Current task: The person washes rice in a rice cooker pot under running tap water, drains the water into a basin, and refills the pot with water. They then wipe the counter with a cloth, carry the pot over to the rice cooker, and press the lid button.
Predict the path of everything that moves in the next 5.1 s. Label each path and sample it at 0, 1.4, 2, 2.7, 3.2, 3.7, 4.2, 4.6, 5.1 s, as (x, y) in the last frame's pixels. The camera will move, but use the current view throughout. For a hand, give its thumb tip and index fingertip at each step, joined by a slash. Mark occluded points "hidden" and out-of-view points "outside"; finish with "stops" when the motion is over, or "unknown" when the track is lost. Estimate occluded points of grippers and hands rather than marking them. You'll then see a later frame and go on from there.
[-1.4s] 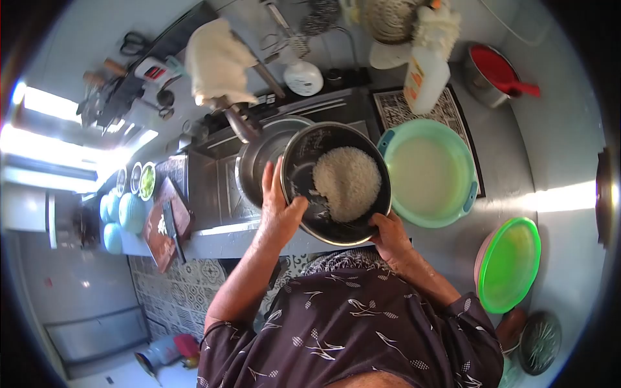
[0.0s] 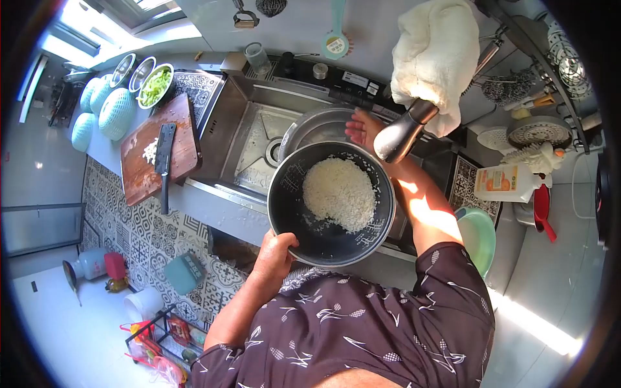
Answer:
left hand: (294, 240)/(299, 231) (310, 241)/(311, 225) (311, 240)/(315, 227) (312, 239)/(316, 225) (312, 239)/(315, 225) (312, 240)/(315, 225) stops
right hand: (357, 112)/(354, 119) (397, 181)/(384, 177) (395, 184)/(386, 179) (388, 198)/(385, 189) (375, 225)/(372, 220) (375, 228)/(371, 224) stops

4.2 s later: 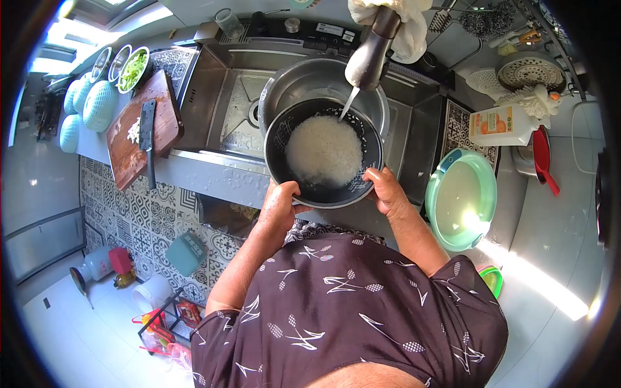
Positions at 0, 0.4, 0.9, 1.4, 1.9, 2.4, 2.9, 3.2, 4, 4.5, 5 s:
black rice cooker inner pot with rice: (324, 153) (324, 154) (323, 154) (321, 154) (319, 154) (320, 153) (319, 155) (321, 154) (297, 155) (266, 158) (268, 157)
left hand: (297, 189)/(301, 175) (298, 192)/(298, 171) (297, 192)/(298, 171) (297, 193)/(295, 169) (296, 192)/(295, 171) (295, 192)/(294, 170) (295, 192)/(294, 170) (297, 192)/(295, 170) (262, 188)/(270, 184) (241, 199)/(242, 184) (240, 208)/(243, 192)
right hand: (364, 175)/(362, 171) (364, 175)/(362, 172) (365, 174)/(360, 167) (389, 96)/(381, 95) (358, 54)/(347, 61) (342, 53)/(333, 57) (343, 53)/(332, 56) (343, 54)/(334, 57) (388, 94)/(378, 94) (360, 128)/(352, 130) (356, 127)/(342, 130)

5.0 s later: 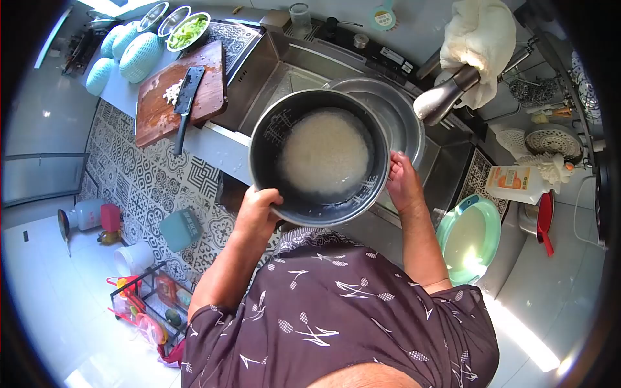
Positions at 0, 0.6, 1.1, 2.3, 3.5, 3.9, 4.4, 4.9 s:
black rice cooker inner pot with rice: (320, 157) (295, 145) (277, 155) (295, 169) (296, 160) (327, 151) (349, 137) (360, 132)
left hand: (280, 197)/(285, 183) (260, 194)/(264, 181) (250, 204)/(250, 194) (264, 210)/(267, 196) (262, 201)/(265, 189) (287, 190)/(291, 176) (310, 173)/(314, 158) (322, 166)/(324, 153)
right hand: (400, 153)/(386, 152) (391, 168)/(381, 168) (386, 175)/(377, 174) (302, 195)/(281, 187) (360, 169)/(350, 165) (409, 128)/(403, 128) (398, 103)/(389, 102) (385, 75)/(383, 78)

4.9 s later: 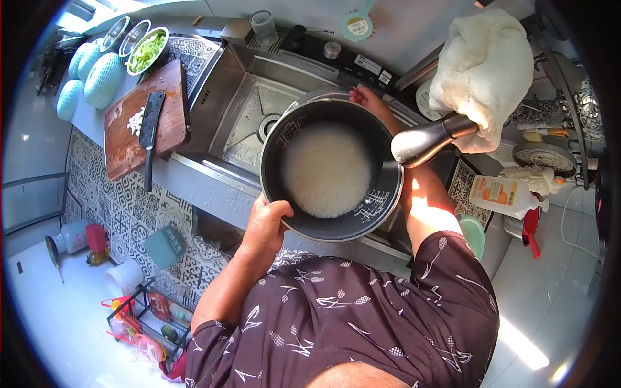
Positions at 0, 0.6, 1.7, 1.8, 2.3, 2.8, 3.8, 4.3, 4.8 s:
black rice cooker inner pot with rice: (331, 169) (337, 163) (242, 170) (237, 180) (206, 208) (166, 202) (168, 202) (154, 188) (149, 199)
white cloth: (483, 76) (483, 76) (483, 76) (483, 76) (482, 66) (525, 136) (336, 218) (260, 244) (359, 305)
left hand: (290, 211)/(293, 195) (294, 206)/(298, 189) (219, 224)/(218, 221) (210, 225)/(208, 224) (184, 250)/(184, 237) (152, 248)/(157, 238) (139, 266)/(154, 231) (140, 247)/(150, 225) (126, 251)/(133, 244)
right hand: (361, 87)/(358, 91) (361, 89)/(354, 93) (376, 158)/(367, 156) (379, 171)/(371, 167) (462, 63)/(498, 16) (548, 172)/(544, 145) (207, 168)/(186, 172) (206, 250)/(209, 243) (343, 309)/(364, 294)

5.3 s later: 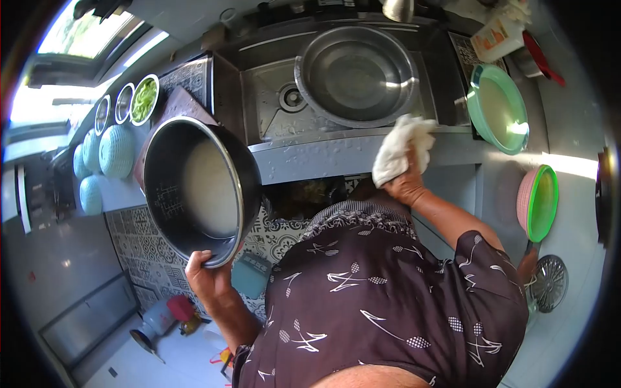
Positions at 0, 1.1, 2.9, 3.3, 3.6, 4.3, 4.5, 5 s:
black rice cooker inner pot with rice: (201, 192) (198, 192) (474, 154) (518, 168) (542, 220) (530, 275) (531, 284) (537, 291)
white cloth: (402, 147) (323, 84) hidden hidden hidden hidden hidden hidden
left hand: (204, 254)/(205, 247) (203, 255)/(207, 231) (431, 178)/(436, 159) (499, 164)/(505, 152) (542, 213)/(541, 204) (531, 251)/(534, 250) (537, 266)/(534, 262) (540, 292)/(540, 279)
right hand: (381, 178)/(391, 147) (314, 31)/(290, 30) (544, 244)/(537, 235) (532, 304)/(531, 297) (512, 347)/(512, 342) (482, 387)/(483, 383) (486, 381)/(486, 378) (491, 369)/(492, 372)

